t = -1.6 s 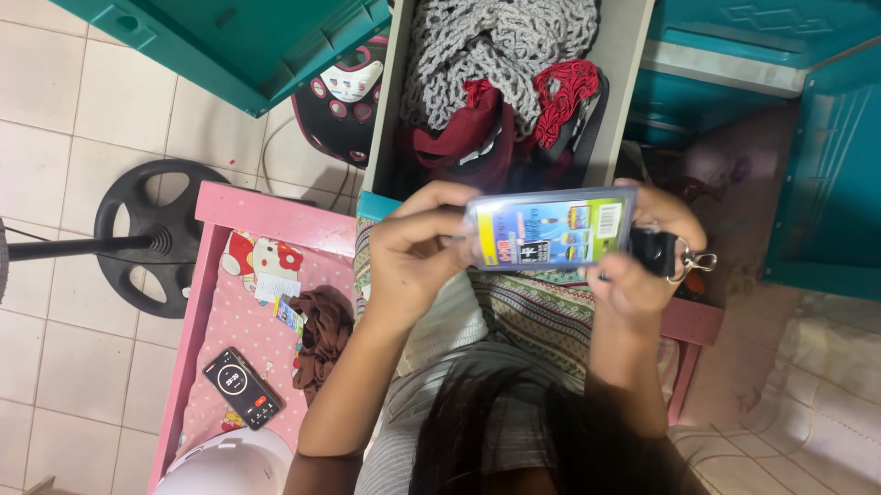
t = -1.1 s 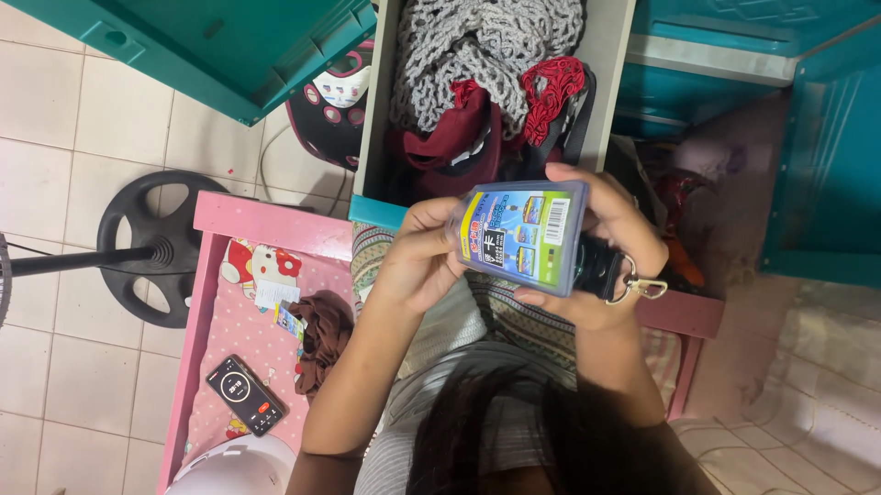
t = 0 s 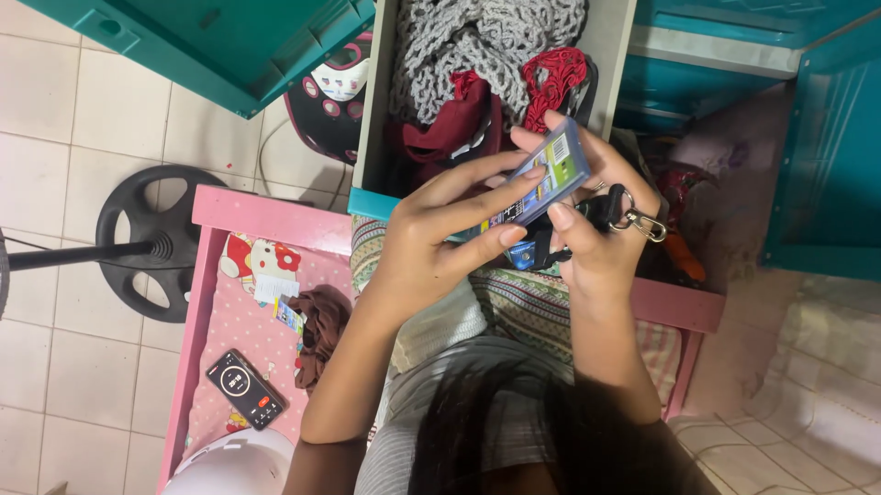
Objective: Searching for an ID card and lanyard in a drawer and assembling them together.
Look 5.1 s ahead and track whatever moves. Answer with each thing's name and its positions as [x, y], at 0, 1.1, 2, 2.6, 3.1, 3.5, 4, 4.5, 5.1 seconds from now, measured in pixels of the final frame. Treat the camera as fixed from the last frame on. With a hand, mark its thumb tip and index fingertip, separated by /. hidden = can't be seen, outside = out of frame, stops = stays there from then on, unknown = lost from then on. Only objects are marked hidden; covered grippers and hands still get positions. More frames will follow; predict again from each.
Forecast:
clear plastic card sleeve with colorful insert: [540, 182] [547, 185] [575, 204] [681, 245] [730, 192] [652, 168] [649, 172] [613, 112] hidden
blue printed lanyard with metal clip: [551, 241] [527, 258] [548, 243] [663, 282] [700, 244] [631, 238] [599, 228] [620, 205] [635, 101]
left hand: [522, 236]/[532, 178] [466, 206]/[463, 181] [495, 210]/[498, 206] [626, 256]/[628, 229] [645, 197]/[630, 190] [605, 172]/[586, 166] [597, 168]/[583, 168] [583, 123]/[575, 118] [591, 98]/[604, 40]
right hand: [550, 202]/[562, 123] [572, 169]/[570, 163] [600, 212]/[613, 209] [694, 243]/[711, 226] [822, 210]/outside [733, 173]/[722, 188] [722, 190]/[714, 188] [792, 143]/[784, 143] outside

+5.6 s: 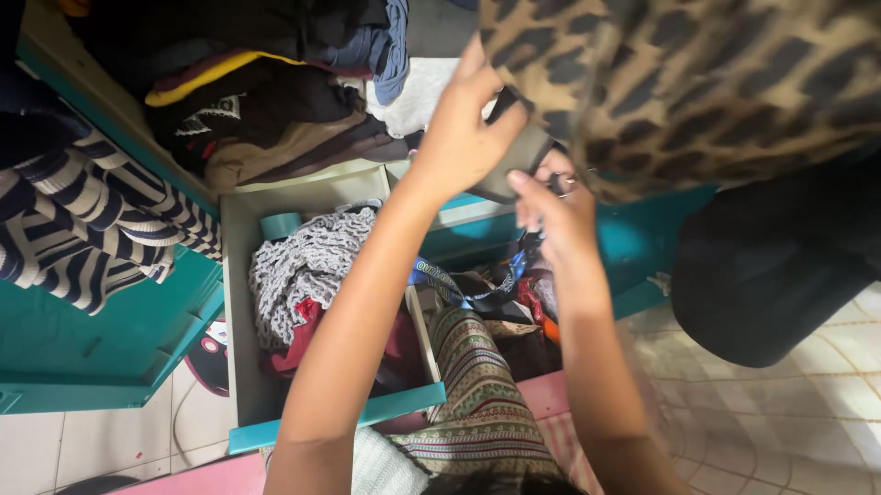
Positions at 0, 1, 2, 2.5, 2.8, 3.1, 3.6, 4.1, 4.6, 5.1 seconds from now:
blue printed lanyard with metal clip: [475, 296] [467, 295] [469, 284] [477, 289] [479, 288] [484, 294] [487, 299] [497, 298] [500, 306] [502, 306]
black ID holder frame with window: [512, 158] [509, 187] [551, 146] [573, 159] [585, 162] [588, 174] [596, 181] [608, 180] [615, 194] [598, 191]
black ID holder back cover: [512, 158] [509, 187] [551, 146] [573, 159] [585, 162] [588, 174] [596, 181] [608, 180] [615, 194] [598, 191]
plain blue lanyard with metal hook: hidden [543, 96] [591, 25] [592, 25] [596, 26] [601, 28] [628, 40] [627, 36] [632, 45] [608, 49]
left hand: [525, 109]/[534, 57] [516, 144]/[542, 99] [600, 28]/[588, 42] [606, 34]/[590, 50] [612, 33]/[594, 44] [611, 48]/[599, 44] [627, 72]/[599, 103] [630, 62]/[606, 90] [639, 70]/[594, 106] [618, 65]/[577, 108]
right hand: [518, 175]/[537, 168] [503, 235]/[511, 222] [555, 166]/[562, 131] [581, 177]/[586, 138] [598, 179]/[596, 142] [603, 189]/[597, 152] [612, 195]/[613, 157] [623, 197]/[625, 167] [638, 212]/[632, 180] [621, 211]/[616, 188]

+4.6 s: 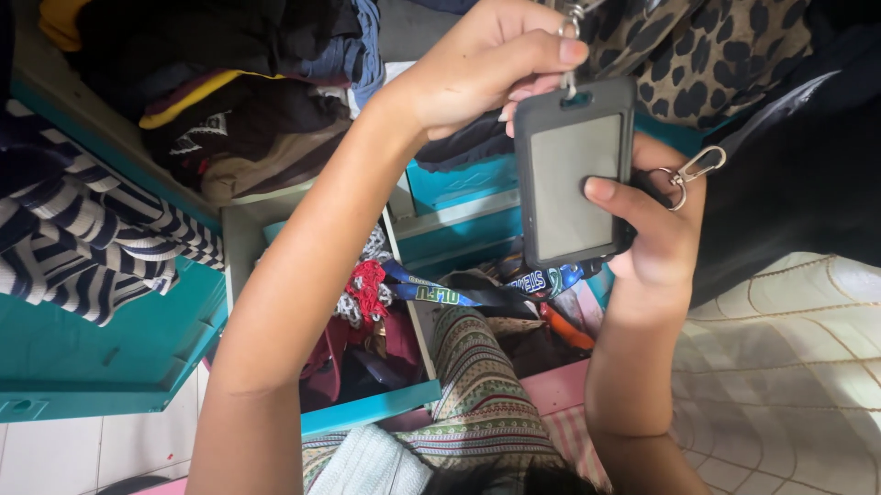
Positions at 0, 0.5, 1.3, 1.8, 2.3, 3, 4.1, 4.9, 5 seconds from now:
blue printed lanyard with metal clip: [475, 296] [474, 295] [469, 303] [501, 326] [511, 331] [505, 321] [497, 321] [508, 341] [505, 337]
black ID holder frame with window: [575, 175] [558, 174] [575, 195] [638, 195] [661, 172] [646, 182] [638, 206] stops
black ID holder back cover: [575, 175] [558, 174] [575, 195] [638, 195] [661, 172] [646, 182] [638, 206] stops
plain blue lanyard with metal hook: [571, 25] [551, 31] [565, 16] [597, 12] [649, 7] [650, 22] [632, 2] outside outside
left hand: [581, 49]/[544, 90] [561, 46]/[530, 93] [573, 68]/[549, 102] [581, 85]/[532, 109] [621, 63]/[592, 98] [624, 96]/[583, 106] [586, 103]/[543, 119] [570, 102]/[548, 87] [568, 99]/[545, 91]
right hand: [600, 191]/[593, 159] [581, 191]/[576, 169] [612, 198]/[587, 165] [674, 170]/[605, 134] [703, 134]/[635, 119] [693, 157]/[646, 133] [687, 186]/[649, 139] [628, 136]/[611, 107] [630, 128]/[620, 96]

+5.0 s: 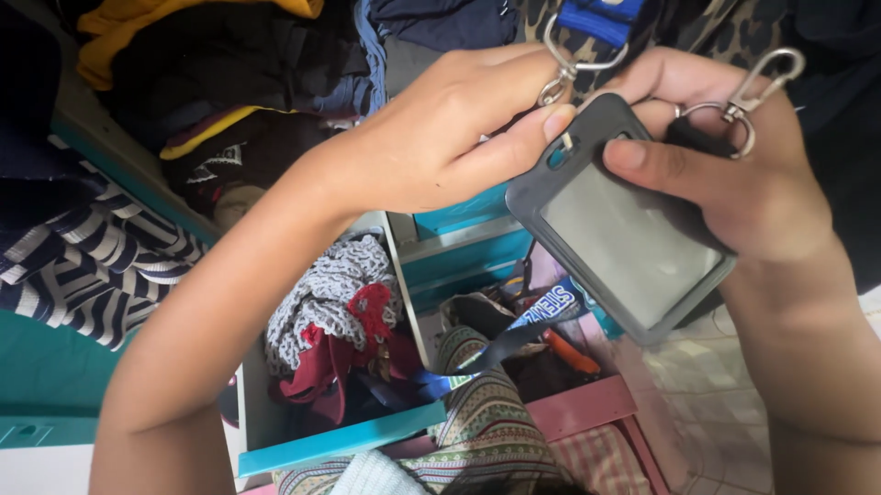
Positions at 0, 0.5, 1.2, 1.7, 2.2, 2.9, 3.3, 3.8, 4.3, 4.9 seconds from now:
blue printed lanyard with metal clip: [504, 344] [514, 362] [490, 318] [420, 347] [384, 385] [400, 375] [390, 368] [397, 381] [390, 344] [337, 425]
black ID holder frame with window: [619, 220] [624, 205] [620, 181] [486, 247] [445, 292] [405, 255] [384, 270] [406, 287] [377, 310] [335, 385]
black ID holder back cover: [619, 220] [625, 206] [618, 180] [460, 257] [403, 314] [371, 275] [345, 293] [375, 306] [350, 327] [304, 410]
plain blue lanyard with metal hook: [592, 36] [595, 46] [559, 13] hidden hidden hidden hidden hidden hidden hidden
left hand: [556, 129]/[537, 122] [535, 124]/[533, 105] [527, 79]/[510, 118] [369, 238]/[405, 223] [334, 335]/[371, 309] [358, 348]/[327, 290] [328, 359]/[315, 345] [358, 361]/[360, 336] [344, 368]/[338, 354] [327, 446]/[313, 441]
right hand: [611, 155]/[602, 128] [608, 136]/[603, 106] [628, 142]/[651, 106] [485, 235]/[515, 196] [427, 306]/[451, 252] [379, 238]/[383, 216] [342, 296]/[355, 205] [395, 296]/[340, 241] [352, 308]/[360, 292] [295, 396]/[299, 379]

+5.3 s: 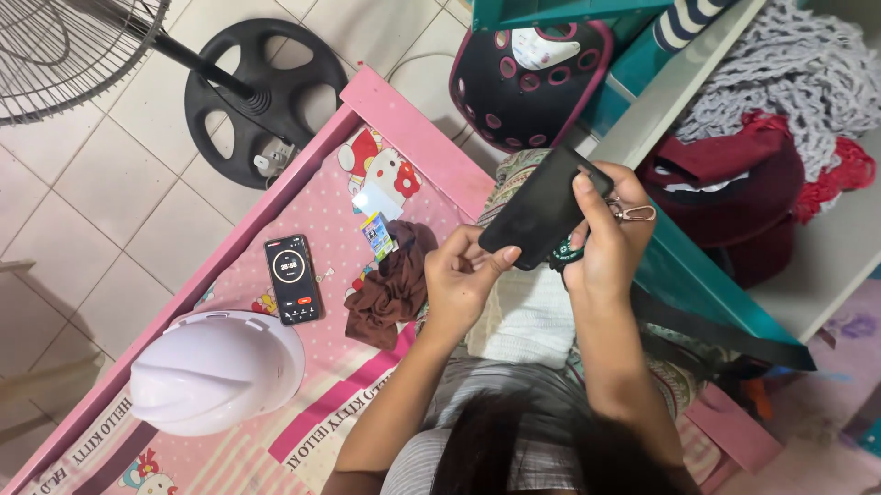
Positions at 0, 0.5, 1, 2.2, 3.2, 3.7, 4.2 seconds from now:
blue printed lanyard with metal clip: [564, 256] [580, 253] [683, 316] [581, 298] [581, 320] [657, 317] [654, 302]
black ID holder frame with window: [544, 208] [563, 198] [576, 213] [522, 276] [525, 264] [525, 264] [512, 260]
black ID holder back cover: [544, 208] [562, 199] [588, 201] [625, 259] [602, 322] [596, 327] [559, 322]
white ID card: [377, 202] [377, 202] [377, 202] [377, 202] [377, 202] [443, 158] [537, 229]
small colorful card: [377, 235] [377, 235] [377, 235] [377, 235] [363, 201] [375, 202] [397, 204]
left hand: [512, 249]/[503, 242] [524, 240]/[518, 209] [543, 245]/[515, 242] [512, 287]/[504, 260] [383, 198]/[350, 181] [413, 166]/[402, 141] [505, 236]/[499, 206]
right hand: [582, 175]/[586, 170] [601, 172]/[603, 175] [617, 177]/[624, 182] [669, 237]/[675, 232] [621, 291]/[611, 283] [610, 294]/[592, 287] [547, 268]/[551, 254]

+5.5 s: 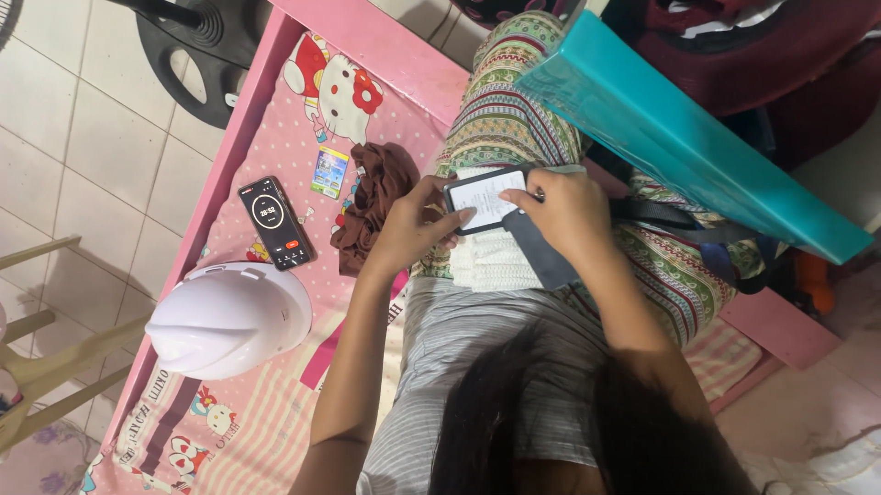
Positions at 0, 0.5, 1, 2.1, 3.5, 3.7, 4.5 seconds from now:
blue printed lanyard with metal clip: [674, 223] [688, 229] [737, 232] [733, 254] outside outside outside
black ID holder frame with window: [490, 199] [487, 200] [518, 252] [795, 173] outside outside outside
black ID holder back cover: [542, 252] [557, 246] [631, 205] [733, 167] outside outside outside
white ID card: [487, 199] [483, 204] [517, 253] hidden [826, 205] [837, 204] [838, 200]
left hand: [467, 216]/[457, 187] [459, 219]/[448, 208] [486, 275]/[488, 240] [655, 228]/[669, 132] [735, 220]/[772, 142] [746, 217]/[787, 138] [753, 219]/[789, 139]
right hand: [502, 198]/[538, 201] [573, 186]/[586, 200] [749, 175]/[724, 207] [768, 127]/[859, 90] outside outside outside

